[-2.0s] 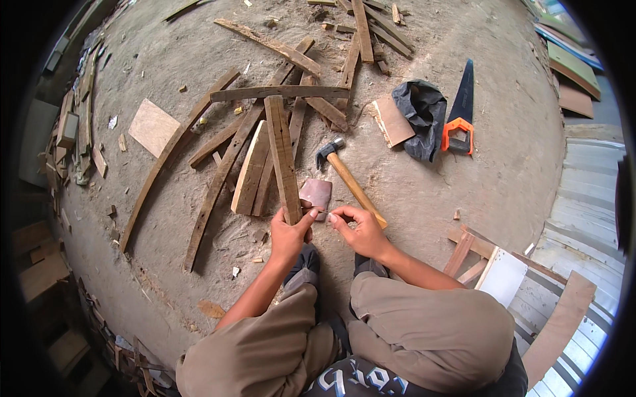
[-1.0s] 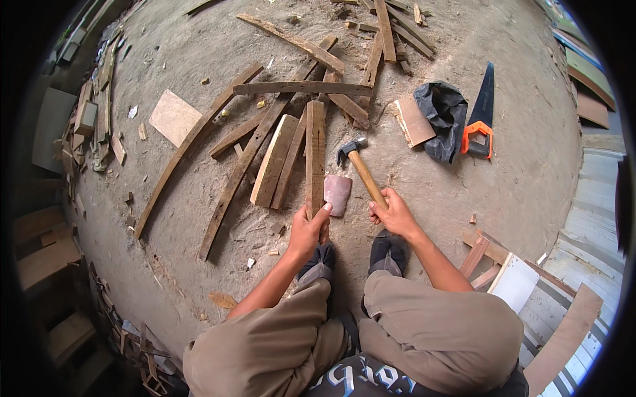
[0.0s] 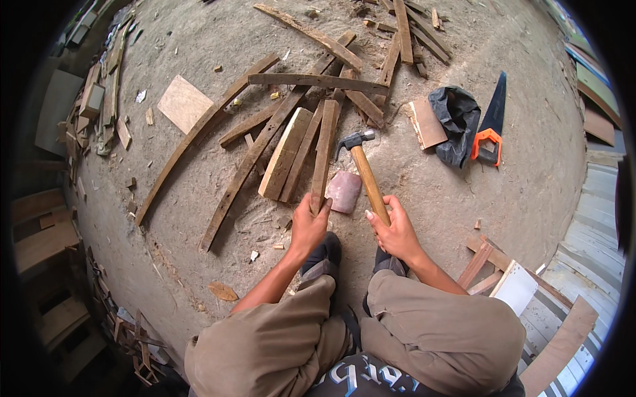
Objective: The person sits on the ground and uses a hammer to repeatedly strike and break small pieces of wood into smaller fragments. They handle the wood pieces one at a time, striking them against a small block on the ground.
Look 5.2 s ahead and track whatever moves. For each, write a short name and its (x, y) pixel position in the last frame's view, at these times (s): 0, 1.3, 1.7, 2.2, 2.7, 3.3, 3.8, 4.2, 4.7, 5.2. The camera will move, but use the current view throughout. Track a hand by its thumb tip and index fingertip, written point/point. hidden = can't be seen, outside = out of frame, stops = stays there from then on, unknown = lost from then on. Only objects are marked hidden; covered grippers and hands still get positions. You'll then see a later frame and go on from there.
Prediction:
claw hammer with wooden handle: (368, 179) (395, 193) (384, 197) (380, 205) (392, 183) stops
medium brown wooden batten: (324, 156) (303, 168) (291, 140) (302, 151) (324, 160) (345, 159) (323, 153) (337, 162) stops
left hand: (330, 200)/(324, 205) (281, 208)/(274, 203) (316, 190)/(313, 180) (334, 206)/(324, 193) (348, 217)/(339, 207) (333, 205)/(336, 209) (317, 201)/(306, 191) (312, 188)/(298, 166) (313, 219)/(304, 200) (325, 205)/(320, 187)
right hand: (369, 215)/(375, 210) (421, 227)/(420, 209) (413, 231)/(411, 216) (405, 236)/(406, 225) (396, 211)/(405, 192) (433, 166)/(434, 156) (399, 195)/(404, 183) (394, 179)/(400, 161) (366, 117)/(393, 97) (369, 120)/(382, 111)

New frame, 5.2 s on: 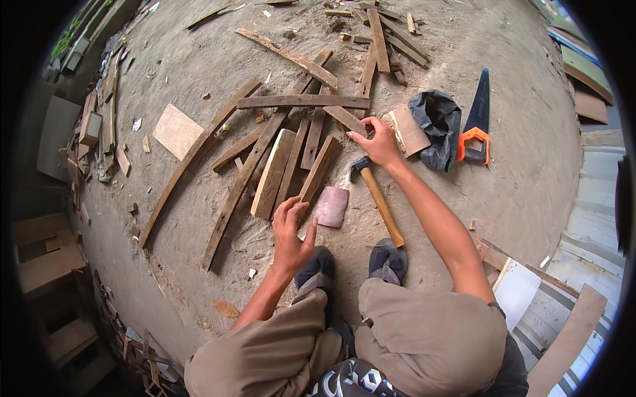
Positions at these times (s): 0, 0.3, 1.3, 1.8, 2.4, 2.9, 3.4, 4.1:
long dark wooden batten: (304, 100) (305, 105) (297, 177) (302, 190) (308, 213) (311, 218) (309, 230) (311, 241)
short wooden piece: (346, 119) (343, 125) (341, 187) (343, 187) (348, 215) (349, 215) (356, 234) (361, 258)
left hand: (312, 221)/(305, 204) (301, 181)/(291, 158) (320, 186)/(302, 167) (324, 189)/(302, 186) (331, 215)/(313, 200) (335, 219)/(307, 221) (339, 240)/(305, 232) (335, 260)/(304, 239)
right hand: (350, 135)/(363, 124) (349, 141)/(361, 128) (339, 194)/(331, 180) (341, 197)/(347, 178) (343, 223)/(346, 210) (338, 225)/(336, 205) (341, 238)/(347, 228) (349, 255)/(352, 247)

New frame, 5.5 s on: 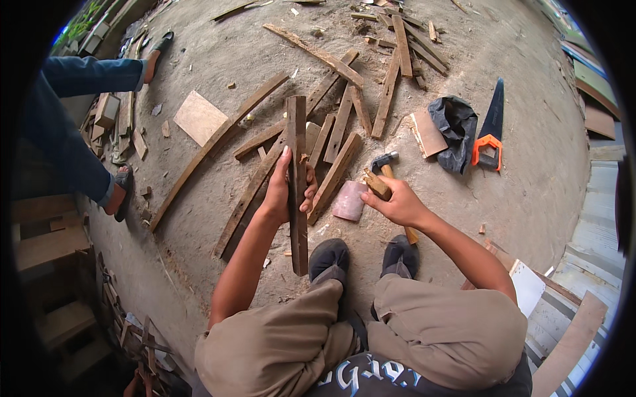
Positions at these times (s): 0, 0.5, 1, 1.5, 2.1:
long dark wooden batten: (297, 185) (315, 190) (304, 188) (303, 178) (315, 189)
short wooden piece: (379, 187) (400, 163) (393, 184) (392, 189) (347, 197)
left hand: (283, 147)/(307, 178) (315, 163)/(324, 180) (325, 175)/(308, 181) (314, 181)/(298, 171) (348, 208)/(352, 195)
right hand: (363, 197)/(369, 194) (393, 168)/(401, 155) (395, 170)/(384, 166) (391, 172)/(385, 175) (380, 197)/(375, 198)

